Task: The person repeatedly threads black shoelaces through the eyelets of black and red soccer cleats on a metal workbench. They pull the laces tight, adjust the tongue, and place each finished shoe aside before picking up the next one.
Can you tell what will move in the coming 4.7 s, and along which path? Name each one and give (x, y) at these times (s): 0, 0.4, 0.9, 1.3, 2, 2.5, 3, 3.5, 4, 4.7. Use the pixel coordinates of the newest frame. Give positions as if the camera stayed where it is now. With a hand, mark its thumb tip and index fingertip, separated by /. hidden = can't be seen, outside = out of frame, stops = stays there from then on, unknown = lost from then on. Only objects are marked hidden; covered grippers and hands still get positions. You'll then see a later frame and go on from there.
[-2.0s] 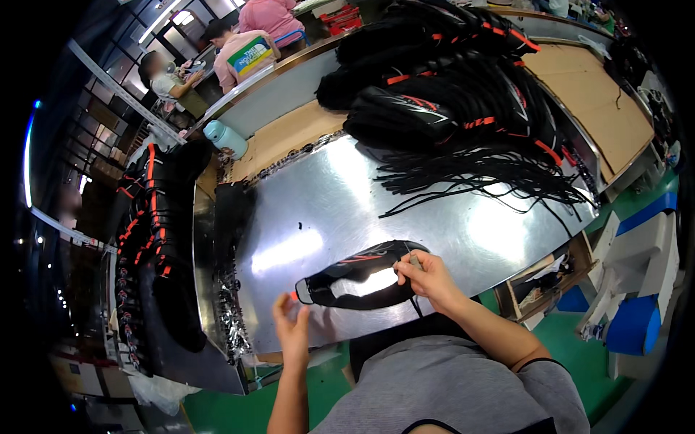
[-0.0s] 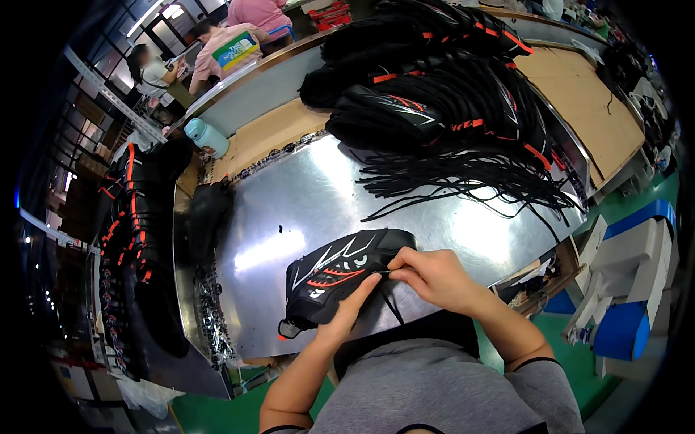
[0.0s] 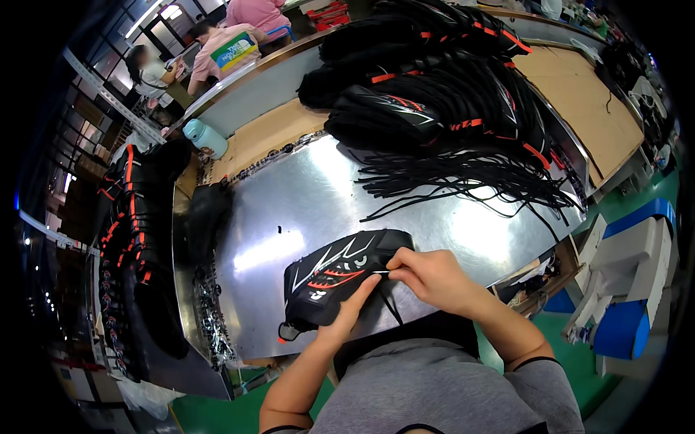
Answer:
black and red shoe upper: (340, 276) (343, 271) (346, 264) (308, 208) (357, 271) (359, 273) (363, 269) (364, 266) (351, 272) (345, 260)
black shoelace: (391, 306) (391, 306) (389, 304) (364, 280) (407, 253) (417, 228) (434, 235) (419, 235) (420, 304) (368, 303)
small lacing hook tool: (389, 271) (388, 266) (421, 234) (398, 321) (401, 257) (400, 237) (396, 282) (427, 257) (462, 227) (417, 245)
left hand: (376, 279)/(368, 266) (355, 273)/(365, 269) (353, 291)/(349, 277) (306, 242)/(302, 224) (362, 284)/(360, 272) (378, 271)/(358, 274) (372, 266)/(354, 271) (374, 282)/(371, 275) (357, 310)/(370, 297) (371, 273)/(371, 273)
right hand: (391, 274)/(397, 264) (398, 265)/(399, 252) (398, 239)/(405, 234) (387, 331)/(397, 328) (385, 265)/(384, 252) (392, 241)/(396, 229) (399, 284)/(403, 279) (384, 284)/(390, 271) (436, 245)/(443, 236) (391, 255)/(411, 246)

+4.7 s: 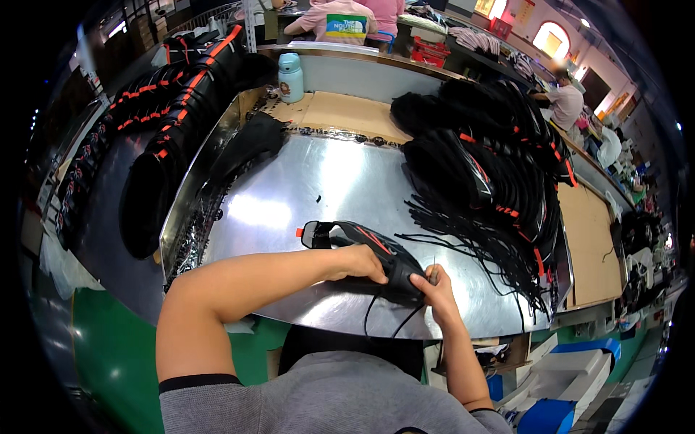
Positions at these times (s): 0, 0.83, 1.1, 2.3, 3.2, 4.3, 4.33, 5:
black and red shoe upper: (366, 258) (367, 267) (379, 281) (393, 288) (393, 287) (388, 282) stops
black shoelace: (375, 304) (359, 308) (339, 245) (413, 299) (421, 326) (404, 293) (405, 293) (408, 308)
small lacing hook tool: (433, 278) (417, 294) (446, 298) (435, 289) (419, 296) (416, 263) (416, 263) (412, 282)
left hand: (384, 281)/(380, 281) (372, 263)/(375, 260) (279, 185)/(283, 187) (394, 263)/(386, 287) (403, 290)/(394, 297) (393, 263)/(391, 273) (393, 259)/(393, 274) (389, 275)/(389, 282)
right hand: (410, 274)/(427, 276) (402, 289)/(408, 297) (431, 292)/(438, 296) (421, 285)/(419, 276) (424, 301)/(426, 297) (418, 267)/(418, 264) (419, 268)/(418, 266) (416, 287)/(417, 282)

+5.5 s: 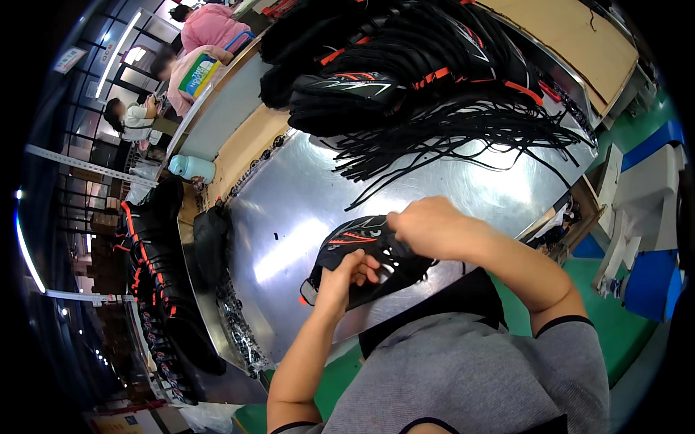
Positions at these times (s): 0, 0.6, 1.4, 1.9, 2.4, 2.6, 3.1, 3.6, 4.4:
black and red shoe upper: (367, 260) (371, 262) (373, 260) (368, 261) (363, 254) (361, 249) (360, 248) (354, 253) (379, 272)
black shoelace: (393, 260) (394, 262) (392, 262) (273, 285) (376, 246) (376, 246) (376, 246) (376, 246) (400, 275)
small lacing hook tool: (380, 234) (374, 219) (373, 214) (373, 211) (392, 200) (386, 271) (380, 270) (410, 276) (398, 209)
left hand: (362, 251)/(370, 256) (373, 251)/(368, 247) (376, 250)/(368, 251) (207, 334)/(200, 326) (367, 283)/(361, 285) (364, 278)/(356, 275) (364, 275)/(356, 270) (357, 286)/(355, 282) (370, 298)/(370, 294)
right hand: (401, 235)/(397, 223) (377, 221)/(378, 218) (376, 224)/(379, 219) (377, 216)/(383, 215) (399, 212)/(391, 206) (396, 271)/(393, 261) (386, 272)/(390, 268) (405, 277)/(408, 265) (373, 240)/(366, 231)

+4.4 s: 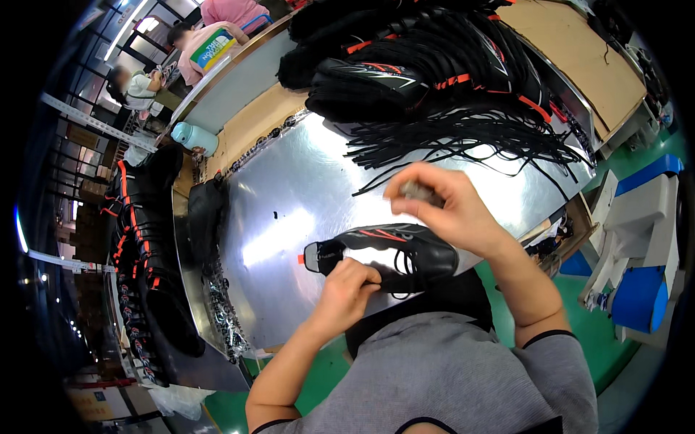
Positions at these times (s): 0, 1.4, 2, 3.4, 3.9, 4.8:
black and red shoe upper: (382, 258) (389, 232) (383, 236) (393, 261) stops
black shoelace: (403, 264) (401, 234) hidden (411, 269) (413, 259) (413, 259)
small lacing hook tool: (417, 192) (395, 237) (401, 246) (414, 226) (416, 250) (403, 250)
left hand: (370, 285)/(372, 280) (374, 278)/(383, 276) (385, 269)/(374, 262) (389, 250)/(377, 242) (393, 264)/(375, 257) (390, 267)/(375, 256)
right hand: (389, 219)/(383, 210) (403, 255)/(405, 249) (404, 256)/(401, 253) (402, 234)/(399, 235) (414, 257)/(418, 247) (411, 265)/(413, 257)

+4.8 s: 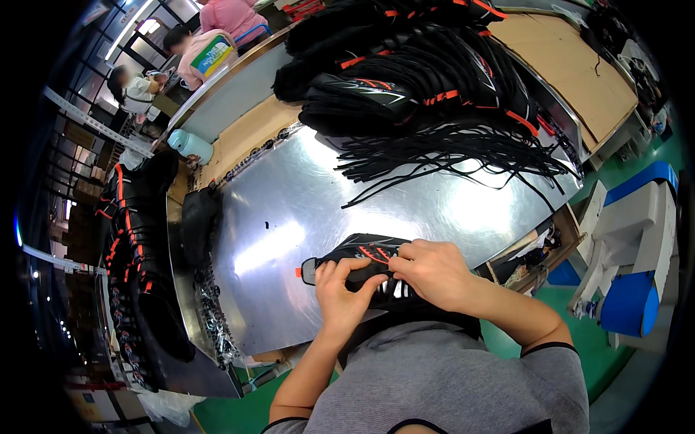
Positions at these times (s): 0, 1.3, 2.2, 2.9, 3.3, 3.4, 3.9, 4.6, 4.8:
black and red shoe upper: (375, 271) (380, 267) (382, 255) (376, 254) (373, 254) (375, 253) (369, 257) (376, 256) (375, 255)
black shoelace: (395, 289) (395, 289) (395, 289) (395, 289) (395, 289) (395, 289) (386, 256) (396, 255) (395, 255)
small lacing hook tool: (389, 260) hidden hidden hidden hidden hidden (392, 220) hidden hidden
left hand: (377, 277)/(362, 266) (364, 269)/(363, 252) (362, 248)/(354, 232) (370, 249)/(341, 218) (370, 248)/(353, 217) (371, 246)/(354, 217) (353, 255)/(340, 230) (369, 241)/(371, 243) (368, 243)/(372, 250)
right hand: (397, 275)/(399, 268) (388, 269)/(386, 257) (399, 232)/(398, 226) (397, 229)/(397, 224) stops

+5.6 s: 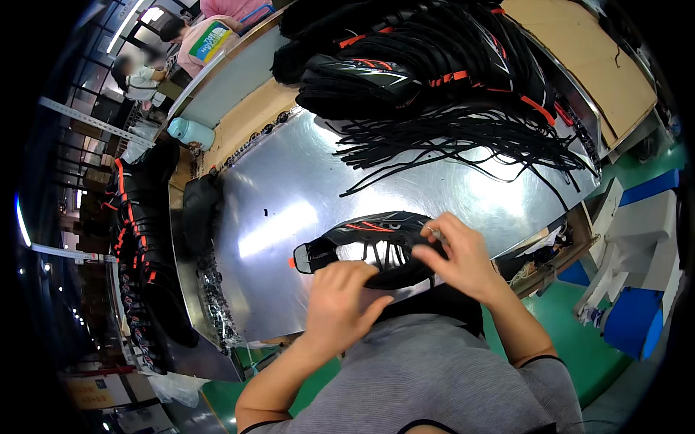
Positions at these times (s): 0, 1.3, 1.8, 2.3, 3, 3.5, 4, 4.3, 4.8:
black and red shoe upper: (371, 250) (327, 213) (334, 216) (345, 237) (345, 236) (345, 236) (347, 234) (347, 234) (351, 239)
black shoelace: (386, 255) (386, 255) (386, 255) (386, 255) (364, 231) (366, 226) (374, 228) (370, 230) (374, 236)
small lacing hook tool: (435, 233) (407, 248) (395, 243) (398, 257) (386, 222) (387, 221) (385, 254) (381, 250) hidden
left hand: (378, 287)/(371, 272) (346, 247)/(344, 241) (360, 255)/(359, 249) (355, 260)/(352, 249) (366, 264)/(354, 248) (364, 255)/(350, 248) (364, 254)/(350, 247) (364, 255)/(354, 249) (368, 267)/(360, 264)
right hand: (420, 246)/(427, 234) (380, 260)/(384, 253) (375, 244)/(380, 247) (381, 271)/(378, 265) (371, 227)/(370, 224) (374, 225)/(380, 210) (388, 259)/(395, 249) (385, 254)/(391, 247) (377, 253)/(387, 243)

